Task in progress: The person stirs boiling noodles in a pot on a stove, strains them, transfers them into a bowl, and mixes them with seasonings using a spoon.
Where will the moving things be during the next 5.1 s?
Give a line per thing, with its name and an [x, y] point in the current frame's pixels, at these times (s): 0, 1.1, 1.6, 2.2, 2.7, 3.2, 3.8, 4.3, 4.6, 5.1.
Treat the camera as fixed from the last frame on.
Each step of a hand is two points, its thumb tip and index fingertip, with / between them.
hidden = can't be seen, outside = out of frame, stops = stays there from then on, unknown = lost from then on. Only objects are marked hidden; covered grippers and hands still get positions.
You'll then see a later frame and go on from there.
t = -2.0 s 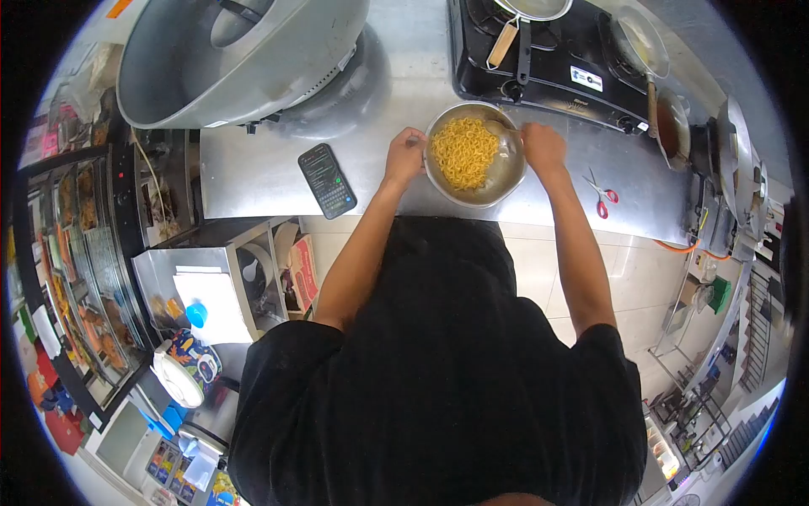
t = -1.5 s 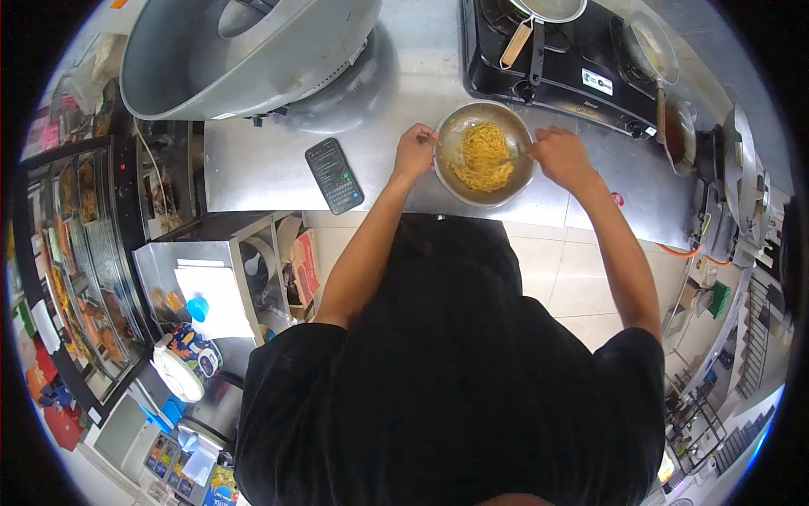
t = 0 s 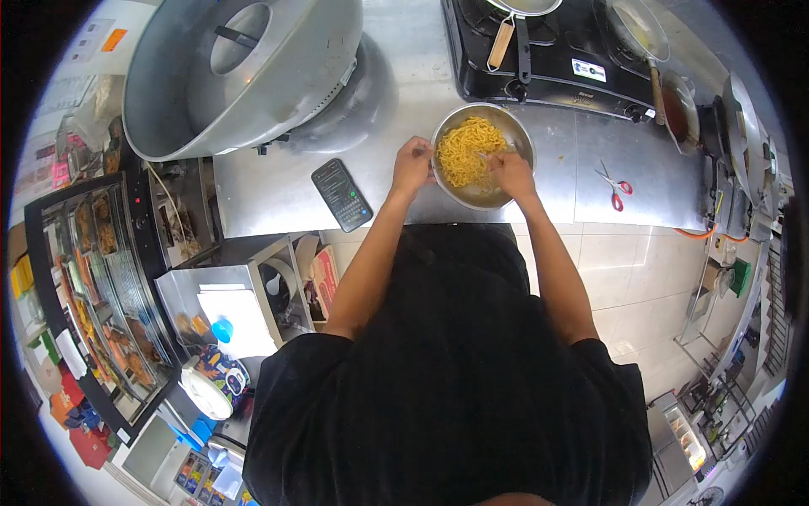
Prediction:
steel bowl of noodles: [483, 156] [482, 157] [480, 156] [486, 167] [484, 168] [490, 186] [476, 306] [438, 448] [438, 475] [419, 499]
metal spoon: [484, 157] [516, 164] [493, 138] [487, 189] [509, 164] [526, 173] [473, 357] [434, 442] [430, 471] [411, 498]
left hand: [434, 150]/[434, 151] [431, 144]/[432, 146] [431, 144]/[431, 146] [436, 153]/[438, 153] [440, 164]/[436, 162] [457, 203]/[443, 177] [473, 340]/[455, 329] [458, 452]/[445, 451] [457, 478]/[448, 477] [436, 502]/[438, 500]
right hand: [491, 158]/[494, 166] [539, 170]/[544, 176] [516, 149]/[511, 150] [497, 184]/[502, 196] [525, 175]/[531, 181] [547, 173]/[550, 172] [492, 326]/[501, 313] [436, 442]/[430, 431] [430, 471]/[424, 464] [406, 498]/[401, 495]

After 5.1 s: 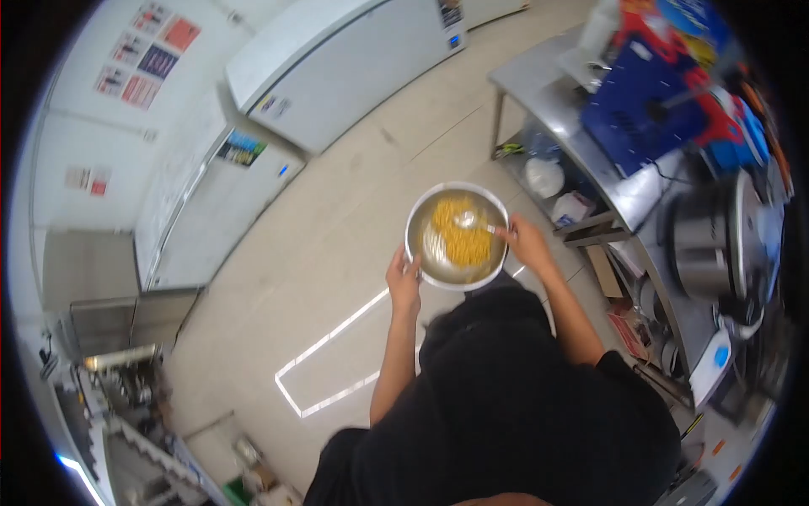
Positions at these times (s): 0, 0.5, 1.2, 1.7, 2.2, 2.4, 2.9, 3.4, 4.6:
steel bowl of noodles: [458, 235] [401, 56] outside outside outside outside outside [676, 3] [744, 91]
metal spoon: [478, 224] [423, 56] outside outside outside outside outside [676, 6] [744, 92]
left hand: [419, 259]/[404, 245] [377, 87]/[365, 77] outside outside outside outside outside outside/[674, 3] [742, 90]/[743, 92]
right hand: [498, 231]/[512, 231] [439, 59]/[450, 58] outside outside outside outside outside [674, 5]/[675, 8] [742, 90]/[741, 93]

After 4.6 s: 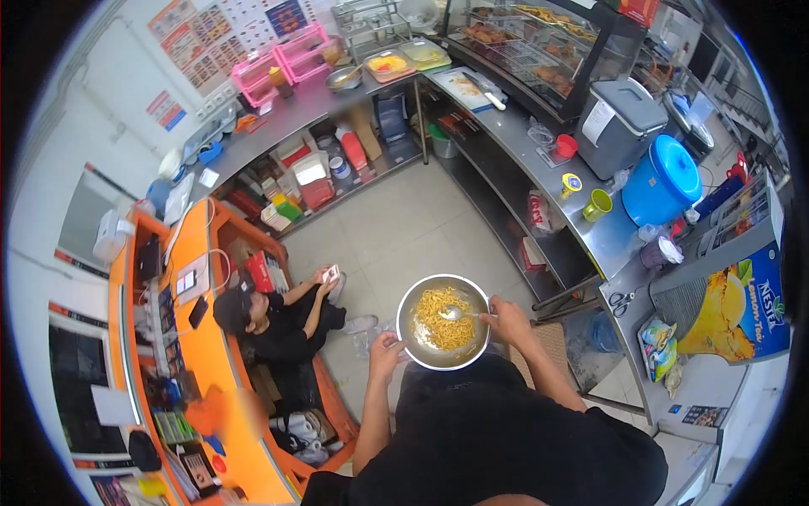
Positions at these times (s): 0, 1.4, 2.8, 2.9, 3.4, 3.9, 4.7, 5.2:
steel bowl of noodles: [444, 321] [502, 117] stops
metal spoon: [465, 314] [515, 124] stops
left hand: [405, 340]/[400, 337] [414, 110]/[416, 112] [426, 201]/[427, 208] [420, 193]/[422, 198] [405, 129]/[406, 134] [383, 131]/[383, 134] [399, 124]/[398, 125] [430, 36]/[431, 42]
right hand: [482, 315]/[492, 307] [523, 133]/[527, 136] [517, 70]/[518, 72] [506, 49]/[507, 44] outside outside stops

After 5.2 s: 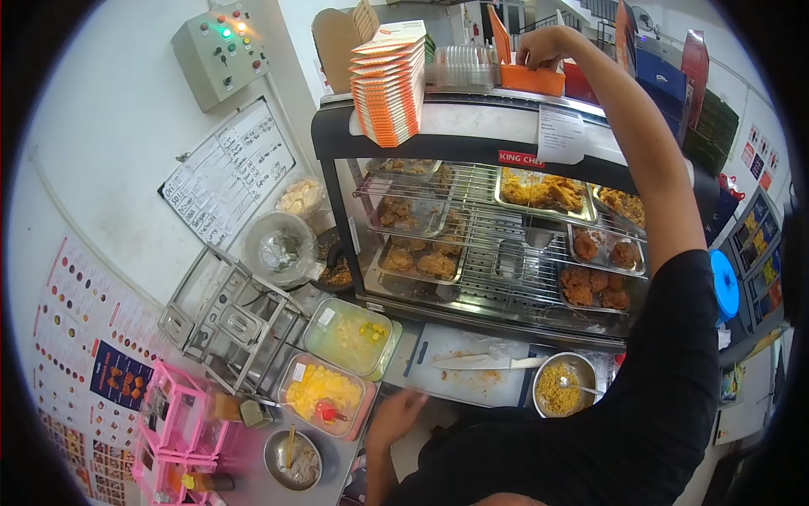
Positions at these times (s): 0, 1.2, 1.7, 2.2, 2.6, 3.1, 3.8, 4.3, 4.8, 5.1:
steel bowl of noodles: [566, 386] [566, 386] [566, 386] [566, 386] [566, 386] [566, 386] [565, 387] [596, 385] [588, 379] [583, 387]
metal spoon: [578, 386] [578, 386] [578, 386] [578, 386] [578, 386] [578, 386] [575, 385] [606, 379] [601, 372] [598, 381]
orange and white takeaway box: [530, 73] [525, 43] [523, 18] outside [503, 73] [439, 369] [499, 392] [530, 390] [533, 389] [534, 374]
left hand: [424, 399]/[420, 394] [545, 93]/[530, 89] unknown
right hand: [535, 68]/[525, 68] [527, 32]/[516, 27] unknown

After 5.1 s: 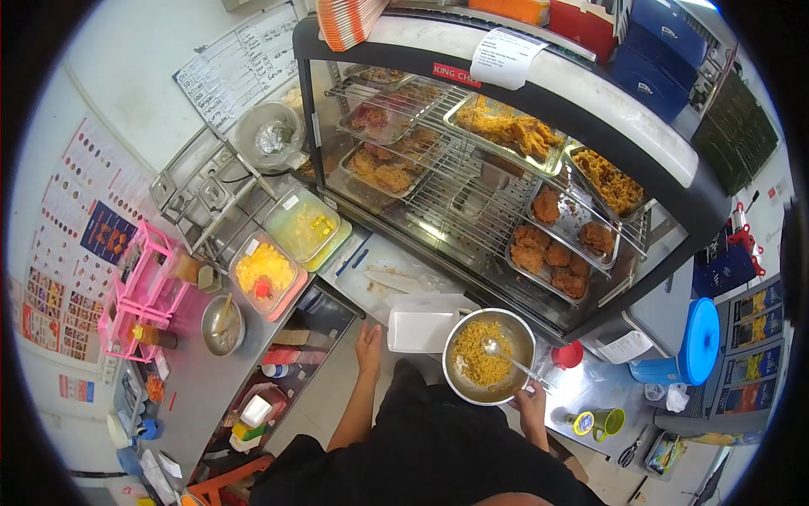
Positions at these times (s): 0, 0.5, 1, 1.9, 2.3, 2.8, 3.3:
steel bowl of noodles: [489, 357] [456, 353] [428, 357] [418, 355] [411, 348] [405, 328] [407, 326]
metal spoon: [511, 361] [476, 352] [446, 352] [437, 344] [428, 346] [412, 356] [420, 345]
left hand: [378, 328]/[368, 323] [415, 349]/[414, 341] [385, 366]/[381, 360] [388, 380]/[383, 375] [388, 372]/[382, 367] [391, 357]/[385, 354] [399, 353]/[395, 358]
right hand: [517, 390]/[520, 384] [491, 383]/[495, 375] [468, 380]/[470, 370] [470, 345]/[474, 336] [445, 352]/[455, 346] [441, 363]/[434, 357] [444, 353]/[445, 350]

